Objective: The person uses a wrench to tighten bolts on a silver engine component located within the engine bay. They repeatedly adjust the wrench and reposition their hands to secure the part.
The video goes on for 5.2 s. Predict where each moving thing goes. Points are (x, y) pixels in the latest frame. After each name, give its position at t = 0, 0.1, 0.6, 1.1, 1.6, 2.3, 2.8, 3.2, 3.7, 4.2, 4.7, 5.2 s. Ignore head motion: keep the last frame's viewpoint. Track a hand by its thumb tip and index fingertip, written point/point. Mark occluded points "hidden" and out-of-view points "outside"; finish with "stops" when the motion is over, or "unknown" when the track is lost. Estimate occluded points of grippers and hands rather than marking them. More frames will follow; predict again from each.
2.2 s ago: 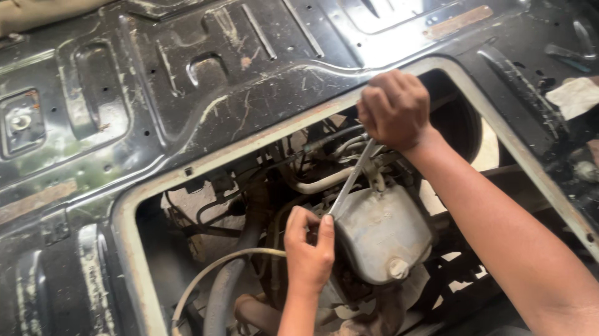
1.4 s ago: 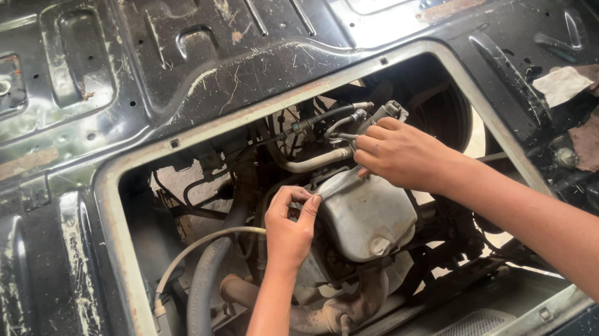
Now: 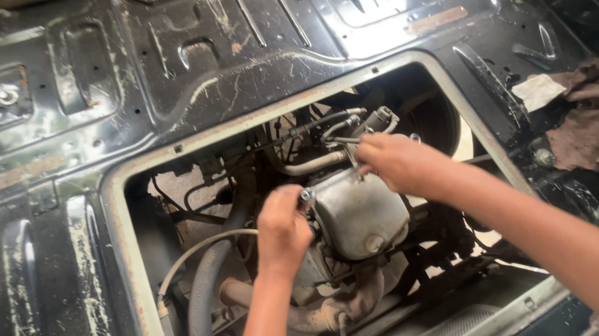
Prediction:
silver ring wrench: (358, 169) (357, 174) (305, 267) (305, 275) (307, 275) (344, 249) (369, 195) (339, 158) (314, 152) (305, 155) (254, 217) (254, 235)
small metal socket: (305, 196) (302, 199) (292, 206) (306, 208) (306, 209) hidden hidden hidden hidden hidden hidden hidden
left hand: (297, 209)/(302, 191) (296, 205)/(300, 192) (283, 215)/(297, 196) (297, 214)/(307, 196) (298, 212)/(307, 201) (312, 195)/(306, 205) (312, 197)/(307, 202) (312, 202)/(300, 215) (314, 205)/(301, 216) (318, 205)/(305, 213) (318, 202)/(308, 207) (314, 201)/(309, 210)
right hand: (359, 174)/(364, 162) (365, 177)/(370, 167) (306, 284)/(303, 279) (303, 289)/(301, 288) (308, 287)/(305, 289) (358, 277)/(361, 256) (391, 194)/(409, 184) (368, 121)/(370, 116) (319, 100)/(321, 101) (298, 113)/(290, 88) (171, 238)/(179, 217) (325, 198)/(320, 189)

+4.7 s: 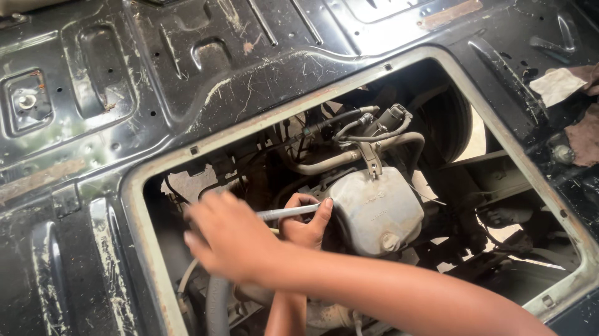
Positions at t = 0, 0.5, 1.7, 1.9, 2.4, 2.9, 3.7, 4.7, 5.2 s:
silver ring wrench: (267, 216) (267, 233) (264, 228) (264, 227) (268, 222) (305, 258) (361, 232) (363, 212) (357, 207)
left hand: (330, 200)/(319, 205) (326, 199)/(320, 208) (328, 200)/(325, 212) (320, 198)/(324, 211) (224, 223)/(242, 223) (296, 292)/(289, 297) (405, 244)/(416, 247) (307, 191)/(310, 188) (315, 196)/(315, 192)
right hand: (188, 237)/(195, 217) (337, 196)/(332, 188) (335, 209)/(331, 203) (332, 207)/(330, 202) (327, 206)/(329, 202) (322, 200)/(320, 197) (340, 207)/(310, 197) (340, 213)/(315, 198) (342, 211)/(321, 194)

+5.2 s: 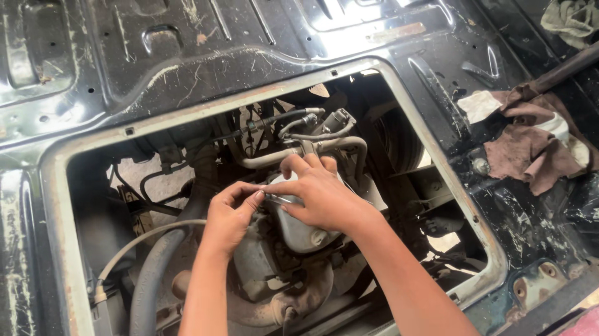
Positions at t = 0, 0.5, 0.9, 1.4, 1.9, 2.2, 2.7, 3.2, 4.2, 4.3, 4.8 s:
silver ring wrench: (301, 207) (314, 214) (319, 201) (288, 157) (273, 144) (248, 143) (203, 189) (206, 187) (203, 196) (198, 197) (287, 245)
left hand: (263, 194)/(265, 191) (265, 190)/(266, 188) (262, 192)/(263, 192) (269, 193)/(266, 194) (269, 195)/(270, 193) (272, 196)/(270, 195) (261, 191)/(255, 186) (272, 191)/(269, 195) (160, 186)/(169, 186) (148, 192)/(144, 189) (320, 286)/(302, 291)
right hand: (283, 209)/(264, 191) (360, 248)/(363, 224) (375, 214)/(370, 198) (300, 99)/(320, 79) (252, 121)/(285, 93) (232, 124)/(245, 98) (203, 203)/(188, 180) (274, 206)/(262, 192) (266, 198)/(267, 194) (264, 196)/(265, 192) (265, 191)/(259, 188)

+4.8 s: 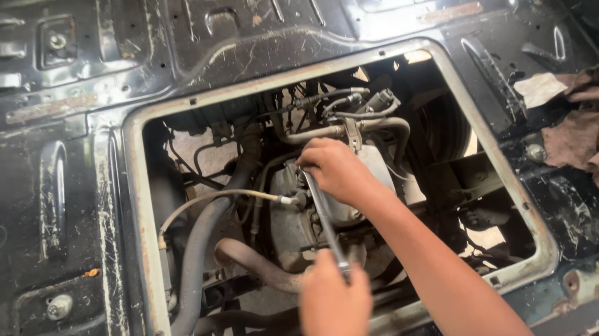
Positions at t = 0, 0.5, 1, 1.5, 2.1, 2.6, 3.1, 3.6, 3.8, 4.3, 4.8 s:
silver ring wrench: (325, 220) (354, 209) (336, 189) (341, 182) (356, 157) (345, 131) (326, 125) (330, 123) (323, 121) (341, 133) (419, 109)
left hand: (355, 261)/(337, 265) (378, 236)/(381, 228) (363, 235)/(379, 227) (311, 172)/(309, 164) (305, 167)/(301, 169) (308, 166)/(302, 168) (317, 167)/(308, 174) (314, 174)/(304, 171) (308, 173)/(298, 165) (309, 176)/(303, 167) (309, 177)/(309, 164)
right hand: (306, 169)/(301, 165) (310, 183)/(297, 168) (324, 188)/(326, 177) (333, 182)/(331, 174) (380, 159)/(389, 149) (379, 94)/(382, 88) (330, 92)/(337, 92) (373, 120)/(373, 121) (347, 132)/(344, 121) (334, 153)/(324, 146) (392, 104)/(386, 102)

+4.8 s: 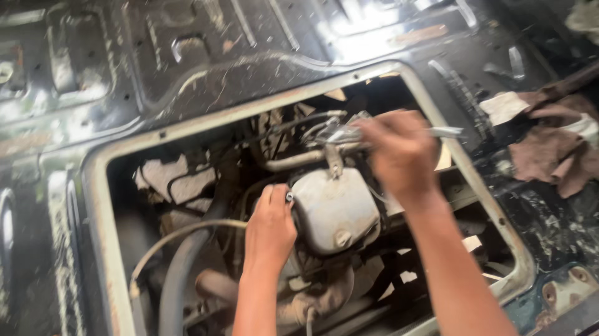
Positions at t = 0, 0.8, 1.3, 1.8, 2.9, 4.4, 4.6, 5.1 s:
silver ring wrench: (393, 133) (485, 82) stops
left hand: (289, 202)/(288, 189) (289, 200)/(283, 193) (282, 201)/(283, 194) (281, 202)/(284, 189) (283, 195)/(279, 198) (292, 190)/(276, 196) (290, 187)/(277, 194) (290, 200)/(289, 196)
right hand: (366, 127)/(360, 125) (307, 189)/(302, 178) (281, 194)/(295, 191) (288, 197)/(294, 196) (334, 130)/(335, 133) (335, 135)/(336, 142) stops

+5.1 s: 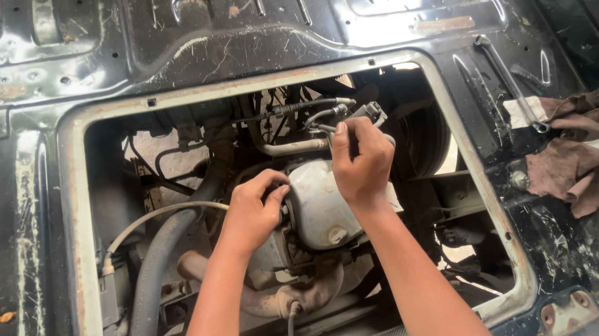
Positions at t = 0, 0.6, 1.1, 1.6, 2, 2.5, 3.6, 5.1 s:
silver ring wrench: (511, 84) (511, 84) (511, 84) (511, 84) (511, 84) (511, 84) (511, 84) (338, 167)
left hand: (285, 188)/(285, 184) (284, 180)/(277, 181) (291, 188)/(279, 190) (273, 190)/(271, 184) (273, 185)/(272, 184) (273, 186)/(278, 173) (281, 180)/(281, 172) (276, 184)/(280, 177)
right hand: (341, 124)/(341, 132) (331, 133)/(334, 142) (298, 154)/(303, 157) (271, 190)/(287, 183) (268, 187)/(286, 187) (274, 178)/(281, 176) (276, 188)/(278, 177) (334, 172)/(307, 160)

